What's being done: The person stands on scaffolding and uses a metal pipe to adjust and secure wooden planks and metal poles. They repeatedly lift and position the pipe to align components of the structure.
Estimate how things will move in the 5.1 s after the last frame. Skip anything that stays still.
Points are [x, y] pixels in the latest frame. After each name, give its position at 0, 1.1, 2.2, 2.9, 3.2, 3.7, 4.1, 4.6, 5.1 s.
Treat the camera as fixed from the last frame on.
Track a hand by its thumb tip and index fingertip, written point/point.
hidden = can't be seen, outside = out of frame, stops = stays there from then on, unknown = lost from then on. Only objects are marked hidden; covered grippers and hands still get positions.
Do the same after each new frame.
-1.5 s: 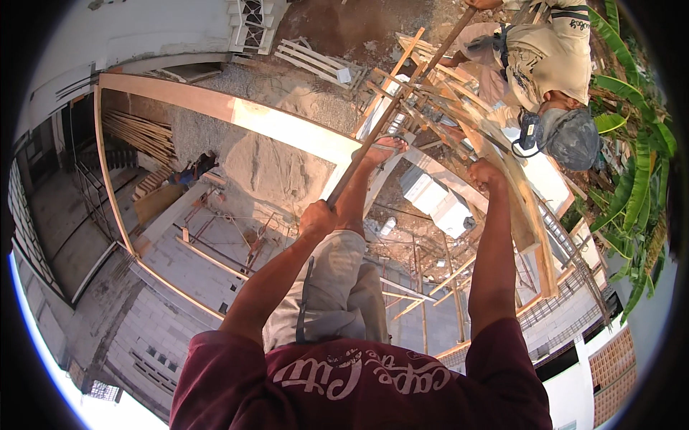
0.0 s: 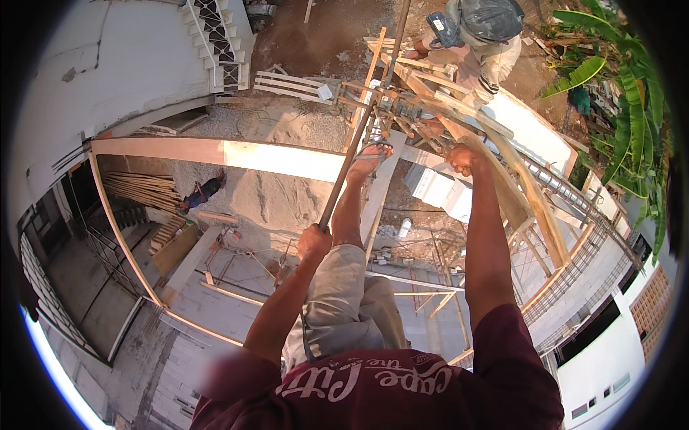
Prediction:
left hand: [328, 229]/[319, 232] [324, 233]/[318, 233] [324, 233]/[317, 233] [323, 232]/[316, 232] [319, 229]/[312, 230] [318, 230]/[311, 230] [321, 229]/[313, 228] [311, 223]/[305, 224] [324, 237]/[318, 238]

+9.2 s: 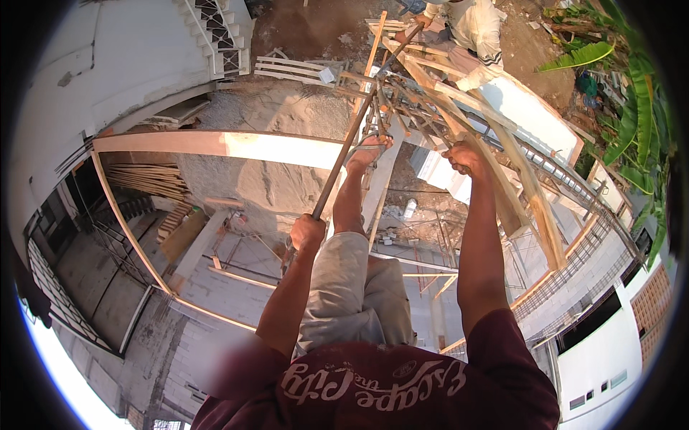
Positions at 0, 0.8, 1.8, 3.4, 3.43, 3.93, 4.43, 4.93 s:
rusty metal pipe: [340, 160] [338, 164] [322, 151] [346, 110] [347, 110] [360, 97] [358, 104] [353, 109]
left hand: [318, 220]/[312, 222] [317, 222]/[310, 225] [311, 188]/[307, 199] [349, 122]/[344, 128] [350, 118]/[345, 125] [361, 110]/[357, 112] [359, 114]/[354, 119] [353, 118]/[350, 126]

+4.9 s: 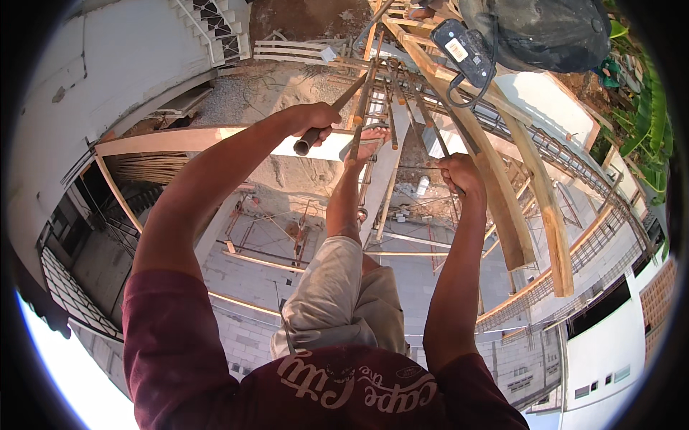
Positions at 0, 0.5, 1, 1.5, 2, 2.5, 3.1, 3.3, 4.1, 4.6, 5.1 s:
rusty metal pipe: [335, 107] [322, 110] [327, 93] [320, 92] [294, 103] [286, 116] [297, 135] [308, 153] [314, 148] stops
left hand: [336, 119]/[332, 128] [322, 124]/[310, 130] [312, 112]/[309, 105] [300, 112]/[302, 98] [269, 126]/[263, 126] [270, 138]/[274, 137] [286, 169]/[281, 164] [300, 192]/[290, 189] [291, 192]/[288, 191] [294, 197]/[291, 195] [294, 194]/[294, 197]
right hand: [439, 160]/[443, 174] [438, 158]/[447, 170] [439, 159]/[447, 169] [437, 159]/[447, 170] [439, 159]/[442, 166] [443, 159]/[442, 163] [444, 156]/[451, 160] [444, 159]/[447, 161] [442, 155]/[452, 160] [445, 158]/[445, 159] [445, 157]/[445, 160]

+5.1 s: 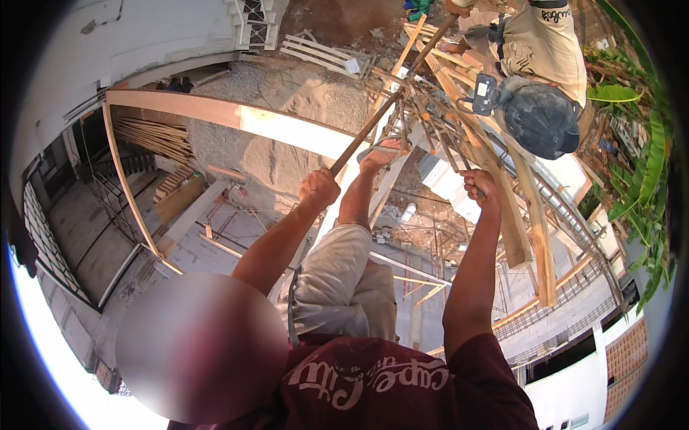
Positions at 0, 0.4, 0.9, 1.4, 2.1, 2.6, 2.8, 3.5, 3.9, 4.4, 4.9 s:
left hand: [329, 175]/[325, 179] [332, 174]/[329, 183] [336, 179]/[327, 178] [337, 180]/[327, 178] [336, 183]/[327, 181] [331, 181]/[325, 180] [331, 181]/[325, 179] [329, 174]/[317, 173] stops

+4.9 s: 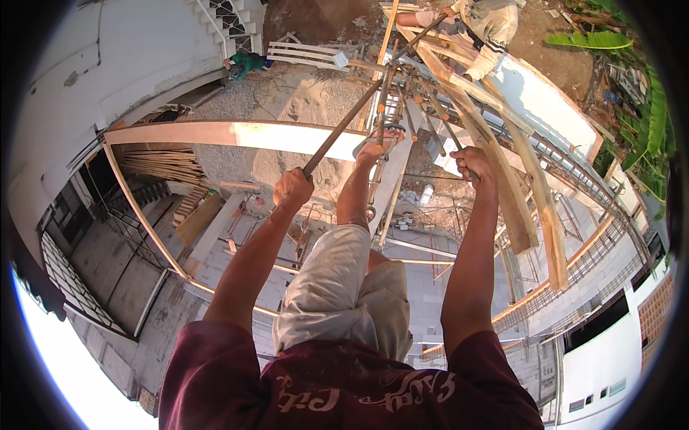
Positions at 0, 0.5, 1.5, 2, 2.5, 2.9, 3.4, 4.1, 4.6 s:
rusty metal pipe: [334, 135] [335, 134] [335, 131] [317, 131] [321, 130] [306, 109] [317, 132] [319, 241] [359, 193]
left hand: [310, 176]/[300, 178] [310, 178]/[300, 180] [302, 183]/[296, 180] [310, 151]/[292, 158] [308, 144]/[290, 162] [292, 118]/[266, 128] [301, 159]/[286, 167] [282, 317]/[275, 322] [355, 221]/[349, 234]

